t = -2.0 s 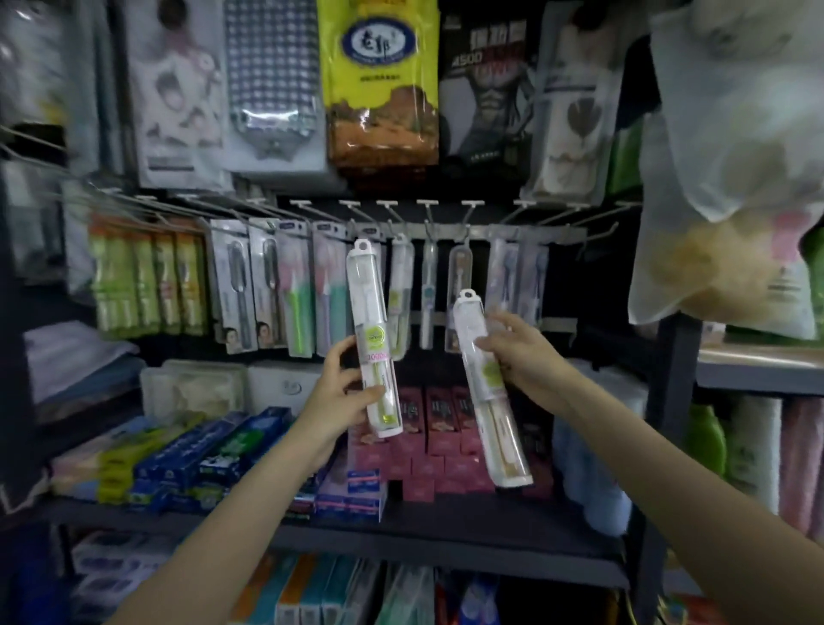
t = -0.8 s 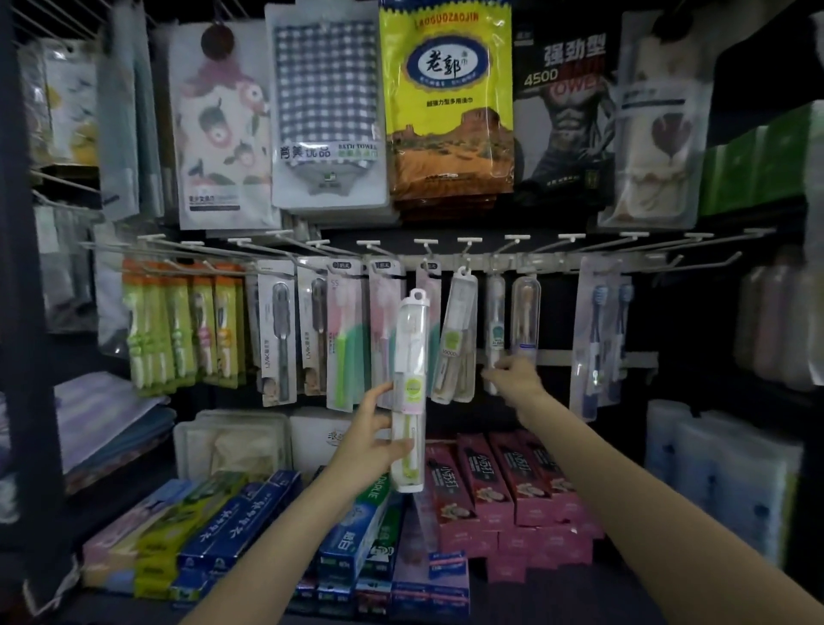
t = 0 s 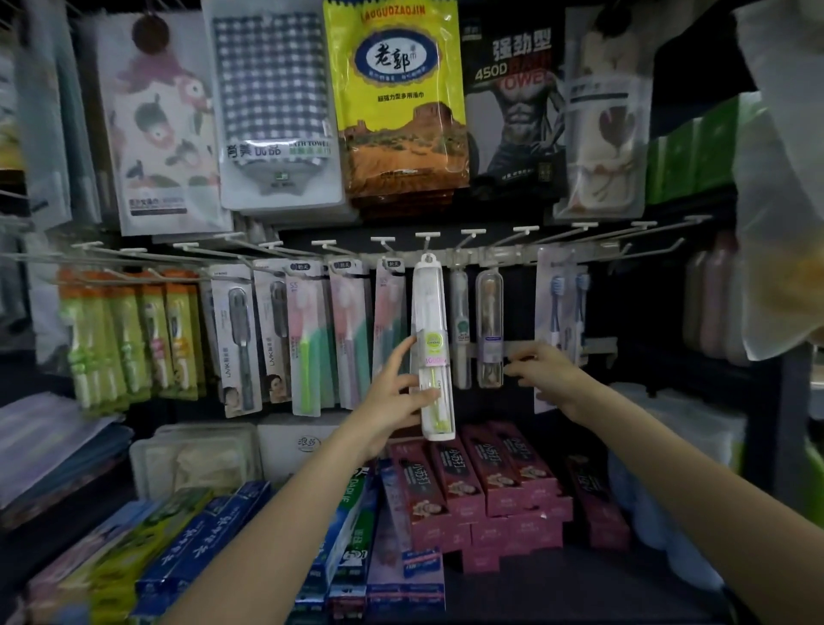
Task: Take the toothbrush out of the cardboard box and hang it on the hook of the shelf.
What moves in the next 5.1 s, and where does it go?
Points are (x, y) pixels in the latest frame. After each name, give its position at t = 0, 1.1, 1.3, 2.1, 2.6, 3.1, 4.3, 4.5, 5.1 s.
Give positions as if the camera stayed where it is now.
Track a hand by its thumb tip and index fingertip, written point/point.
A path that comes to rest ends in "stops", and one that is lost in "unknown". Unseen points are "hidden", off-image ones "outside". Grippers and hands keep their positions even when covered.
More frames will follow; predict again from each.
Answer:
purple toothbrush in clear white case: hidden hidden hidden outside outside (430, 428) (436, 362) (426, 357) (426, 350)
dark toothbrush on white card: hidden hidden hidden outside outside (572, 507) (552, 403) (552, 404) (544, 394)
left hand: (438, 394)/(420, 337) outside outside outside outside (445, 478)/(411, 404) (458, 383)/(431, 331) (447, 384)/(417, 329) (451, 370)/(419, 316)
right hand: (507, 367)/(507, 365) outside outside outside outside (572, 503)/(571, 474) (542, 378)/(540, 361) (543, 378)/(541, 362) (534, 368)/(532, 352)

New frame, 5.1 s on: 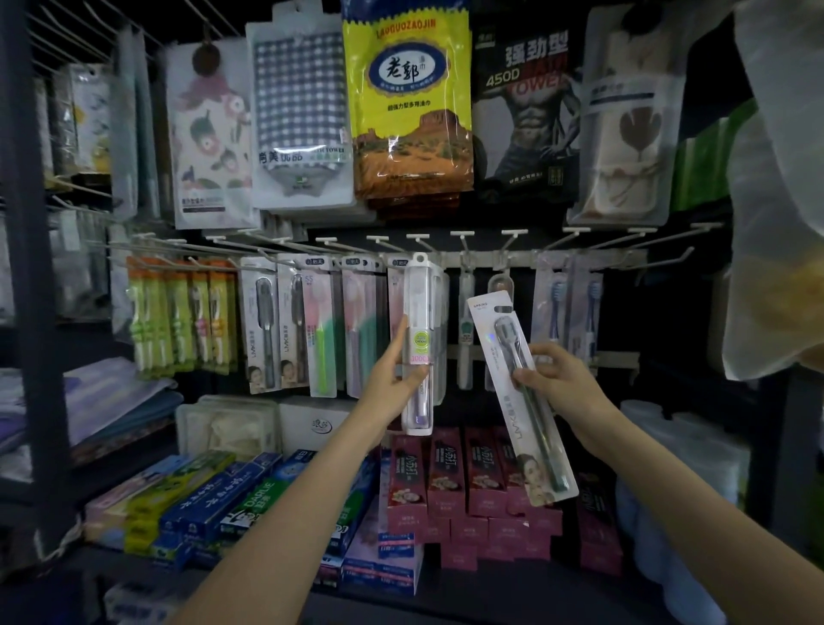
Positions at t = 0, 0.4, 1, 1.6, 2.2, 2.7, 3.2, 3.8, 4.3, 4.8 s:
purple toothbrush in clear white case: (418, 345) (416, 337) (437, 340) stops
dark toothbrush on white card: (521, 397) (521, 383) (265, 354) (201, 324) (210, 327) (212, 325) hidden hidden hidden hidden
left hand: (432, 364)/(407, 312) (400, 380)/(393, 329) (227, 400)/(247, 379) (148, 413)/(165, 404) (170, 421)/(180, 420) (178, 429)/(190, 432) (410, 609)/(437, 610) outside outside outside
right hand: (513, 370)/(515, 355) (519, 357)/(527, 341) (330, 346)/(339, 341) (278, 310)/(277, 301) (281, 312)/(293, 304) (286, 340)/(308, 336) outside/(570, 601) outside outside outside

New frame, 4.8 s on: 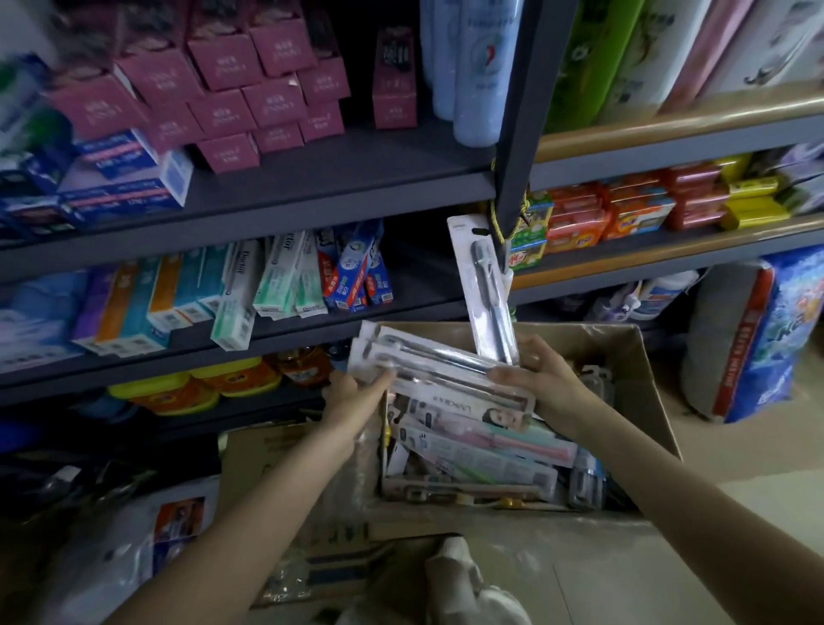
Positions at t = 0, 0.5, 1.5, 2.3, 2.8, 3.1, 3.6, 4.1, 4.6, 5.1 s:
gray toothbrush on white card: (484, 294) (171, 353) outside outside outside stops
blue-gray toothbrush on white card: (444, 356) (164, 399) outside outside outside outside outside outside stops
brown toothbrush on white card: (438, 385) (103, 413) outside outside outside outside outside outside outside outside
left hand: (395, 366)/(371, 368) (118, 410)/(107, 370) outside unknown
right hand: (485, 377)/(496, 347) (191, 446)/(210, 415) outside outside outside outside outside outside outside outside

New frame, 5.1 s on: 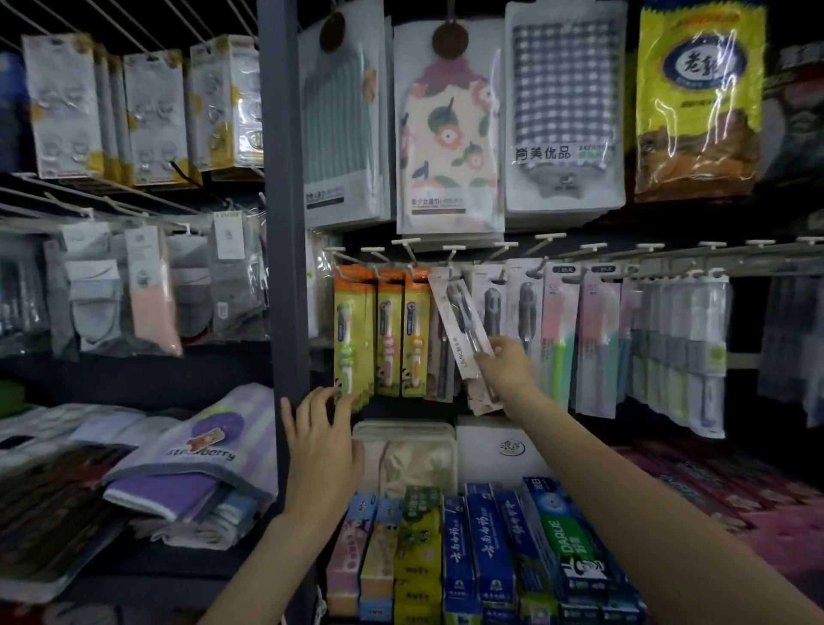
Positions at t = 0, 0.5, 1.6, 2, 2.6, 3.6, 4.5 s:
pink toothbrush on pink-teal card: hidden hidden hidden outside outside (620, 529) (550, 428)
pink toothbrush on pink-teal card: hidden hidden hidden hidden outside (764, 546) (638, 345)
left hand: (342, 457)/(348, 409) (480, 511)/(492, 475) outside outside outside (627, 527)/(637, 516) (556, 417)/(562, 400)
right hand: (479, 349)/(486, 336) (619, 442)/(629, 425) outside outside outside (787, 579)/(778, 562) (647, 354)/(650, 341)

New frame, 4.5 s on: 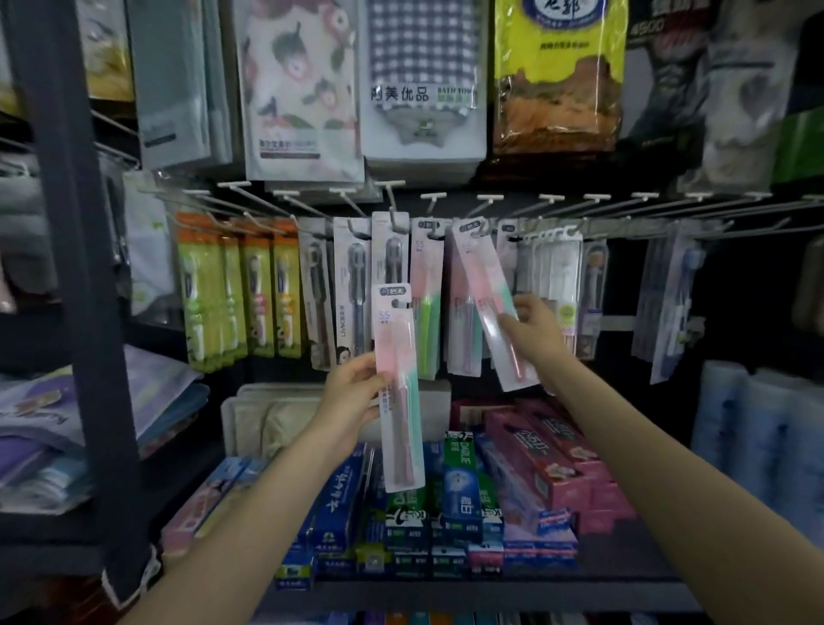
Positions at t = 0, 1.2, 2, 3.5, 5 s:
pink toothbrush on pink-teal card: (398, 387) (472, 301) stops
green toothbrush on pink-teal card: hidden hidden hidden outside (447, 402)
left hand: (392, 374)/(398, 357) (402, 410)/(418, 401) outside outside (444, 389)/(459, 391)
right hand: (496, 313)/(508, 300) (521, 367)/(533, 345) outside outside (573, 354)/(583, 300)

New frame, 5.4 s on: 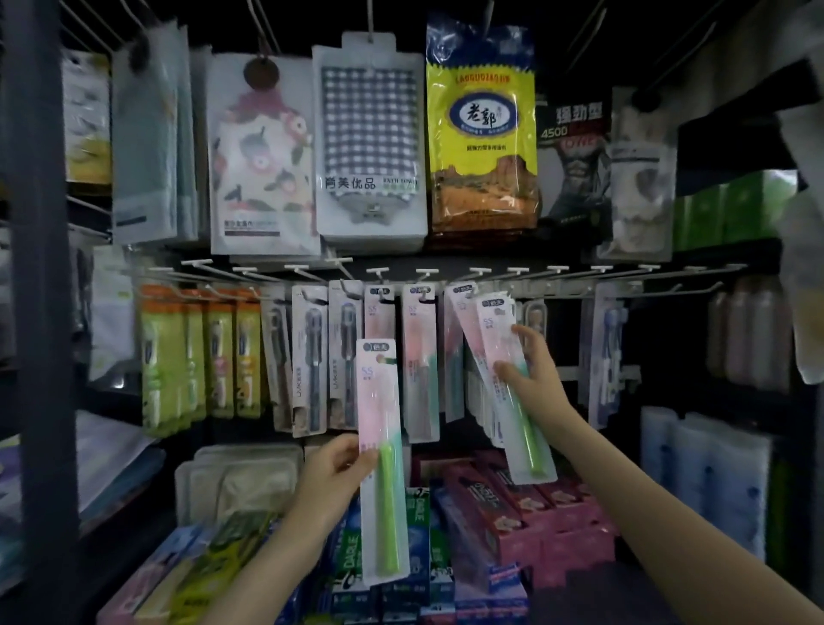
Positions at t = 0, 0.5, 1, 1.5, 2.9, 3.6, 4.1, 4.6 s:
green toothbrush on pink-teal card: (382, 460) (392, 457) (376, 458) (396, 432) (380, 360) hidden hidden hidden
green toothbrush on pink-teal card: (515, 388) (505, 405) (481, 368) (452, 356) (452, 356) hidden hidden hidden
green toothbrush on pink-teal card: (476, 348) (443, 344) (443, 344) hidden hidden hidden hidden hidden
left hand: (377, 448)/(386, 443) (389, 443)/(397, 438) (370, 446)/(380, 440) (389, 427)/(394, 418) (347, 495)/(364, 488) outside outside outside
right hand: (496, 363)/(505, 328) (484, 373)/(479, 346) (478, 339)/(483, 318) (409, 472)/(413, 443) (473, 409)/(476, 386) outside outside outside

